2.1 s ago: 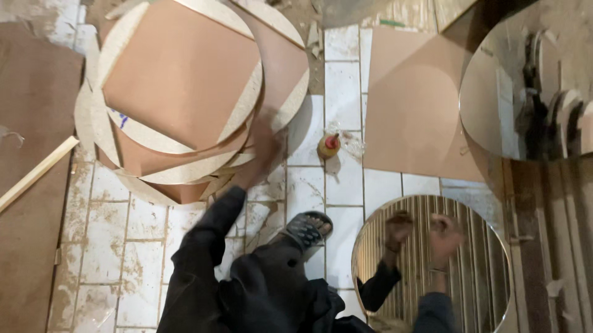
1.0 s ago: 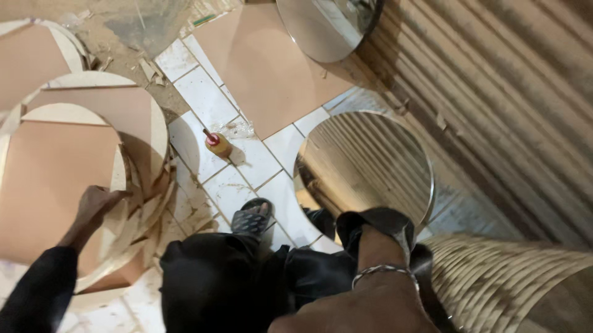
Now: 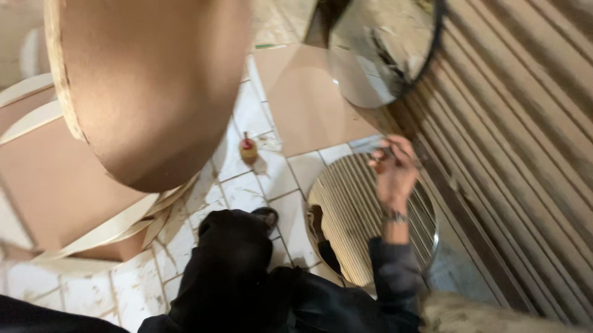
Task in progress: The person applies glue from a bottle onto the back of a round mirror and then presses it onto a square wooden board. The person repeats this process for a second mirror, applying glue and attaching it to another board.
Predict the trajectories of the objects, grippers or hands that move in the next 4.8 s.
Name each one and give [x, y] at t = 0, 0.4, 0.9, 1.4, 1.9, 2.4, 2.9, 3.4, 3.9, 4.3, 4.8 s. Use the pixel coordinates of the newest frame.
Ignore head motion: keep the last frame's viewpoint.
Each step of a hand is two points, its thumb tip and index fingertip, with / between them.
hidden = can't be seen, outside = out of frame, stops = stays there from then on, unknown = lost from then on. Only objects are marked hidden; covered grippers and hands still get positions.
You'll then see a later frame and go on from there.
round wooden backing board with purple mark: [148, 74] [379, 142] [367, 210] [358, 227] [356, 230] [371, 224] stops
left hand: [195, 84]/[184, 54] [354, 128]/[377, 100] [332, 221]/[355, 218] [301, 286]/[320, 275] [309, 199]/[306, 184] [329, 191]/[328, 173] [333, 190]/[337, 176] [320, 171]/[333, 172] [323, 174]/[333, 173] [330, 191]/[334, 175] [329, 194]/[332, 176]
right hand: [399, 148]/[394, 140] [463, 201]/[429, 179] [450, 273]/[439, 259] [383, 281]/[399, 283] [379, 285]/[407, 297] [388, 286]/[417, 298] [390, 282]/[418, 301] [389, 287]/[400, 292] [386, 288]/[398, 288] [388, 284]/[411, 297] [385, 286]/[403, 294]

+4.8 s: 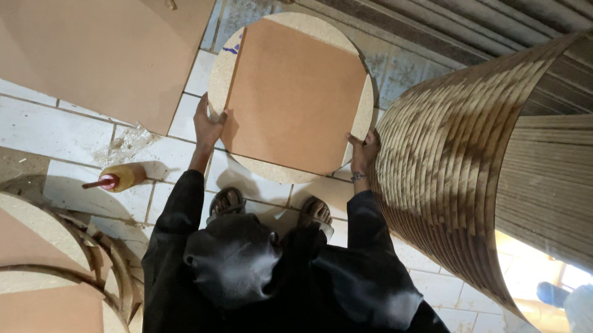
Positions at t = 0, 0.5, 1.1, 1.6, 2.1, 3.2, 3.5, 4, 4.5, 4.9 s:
glue bottle with red nozzle: [122, 177] [122, 177] [122, 177] [220, 134] [324, 27] [375, 40] [385, 53] [373, 50] [288, 25] [277, 39]
left hand: [229, 107]/[212, 86] [230, 109]/[217, 89] [148, 166]/[97, 183] [233, 139]/[213, 121] [284, 185]/[289, 189] [275, 190]/[279, 185] [274, 193]/[279, 189] [275, 192]/[279, 188] [266, 191]/[270, 185] [265, 193]/[268, 187]
right hand: [346, 129]/[363, 120] [345, 129]/[363, 118] [278, 133]/[277, 137] [243, 139]/[241, 130] [322, 25]/[357, 4] [370, 30]/[409, 23] [379, 46]/[412, 39] [373, 46]/[398, 41] [291, 24]/[312, 6] [277, 41]/[307, 17]

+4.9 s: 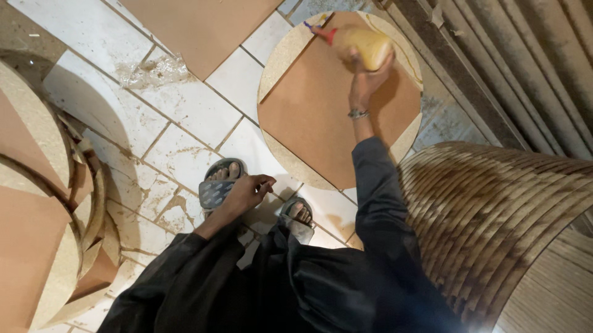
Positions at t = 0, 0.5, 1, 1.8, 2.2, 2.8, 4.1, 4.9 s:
glue bottle with red nozzle: [362, 46] [322, 88] [347, 71] [326, 160] [355, 195] [413, 198] [398, 219] [389, 201]
left hand: [268, 184]/[273, 179] [272, 183]/[276, 178] [272, 182]/[276, 178] [273, 159]/[273, 147] [278, 165]/[280, 164] [287, 176]/[292, 177] [295, 203]/[300, 208] [300, 194]/[304, 191]
right hand: [353, 45]/[392, 37] [319, 95]/[338, 76] [335, 80]/[367, 63] [322, 165]/[347, 149] [351, 200]/[375, 188] [404, 194]/[430, 208] [387, 214]/[414, 225] [390, 204]/[389, 196]

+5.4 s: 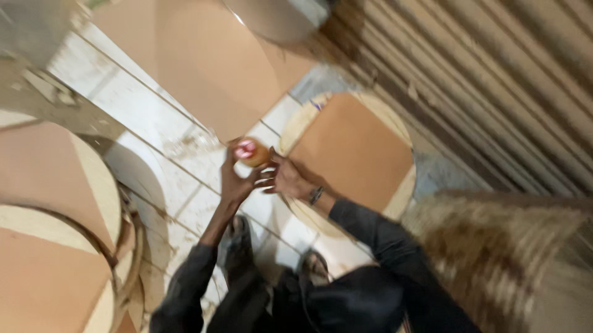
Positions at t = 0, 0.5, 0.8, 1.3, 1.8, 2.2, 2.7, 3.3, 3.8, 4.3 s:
glue bottle with red nozzle: [251, 153] [174, 170] [169, 170] [171, 176] stops
round mirror: [278, 13] outside outside outside outside outside [343, 150] [341, 167] stops
left hand: [265, 166]/[245, 142] [191, 176]/[164, 170] [190, 178]/[163, 170] [195, 189]/[161, 190] [198, 216]/[178, 218] [224, 130]/[234, 121] [256, 139]/[252, 138] [277, 146]/[258, 152] [280, 151]/[261, 152] [280, 156]/[261, 153]
right hand: [280, 152]/[267, 156] outside outside outside outside outside [416, 188]/[409, 200] [402, 202]/[399, 207] [401, 202]/[399, 205] [402, 205]/[400, 210]

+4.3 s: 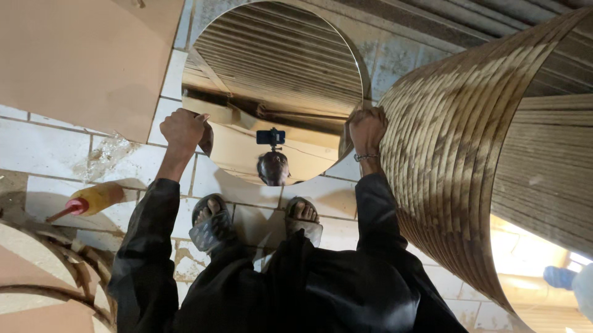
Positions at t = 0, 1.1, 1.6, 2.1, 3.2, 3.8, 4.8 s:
left hand: [209, 116]/[188, 122] [214, 115]/[205, 112] [217, 113]/[211, 107] [223, 117]/[197, 102] [265, 180]/[272, 161] [272, 179]/[277, 159] [239, 159]/[253, 148]
right hand: [360, 109]/[361, 114] [346, 122]/[364, 111] [351, 122]/[366, 103] [340, 138]/[361, 124] [291, 25]/outside [300, 25]/[321, 6] [297, 20]/[318, 19]

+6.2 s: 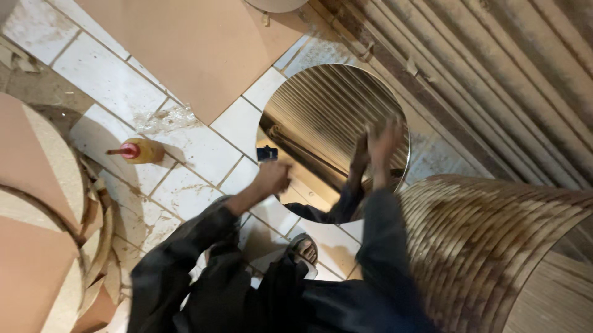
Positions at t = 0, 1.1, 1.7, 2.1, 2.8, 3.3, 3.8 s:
left hand: [287, 177]/[286, 173] [294, 127]/[274, 112] [324, 109]/[300, 65] [319, 114]/[298, 73] [318, 112]/[289, 72] [298, 131]/[279, 100] [301, 130]/[273, 101]
right hand: [366, 121]/[394, 107] [376, 205]/[397, 199] [396, 173]/[398, 173] [396, 172]/[414, 164] [375, 207]/[389, 191] [362, 206]/[388, 207] [357, 209]/[382, 210]

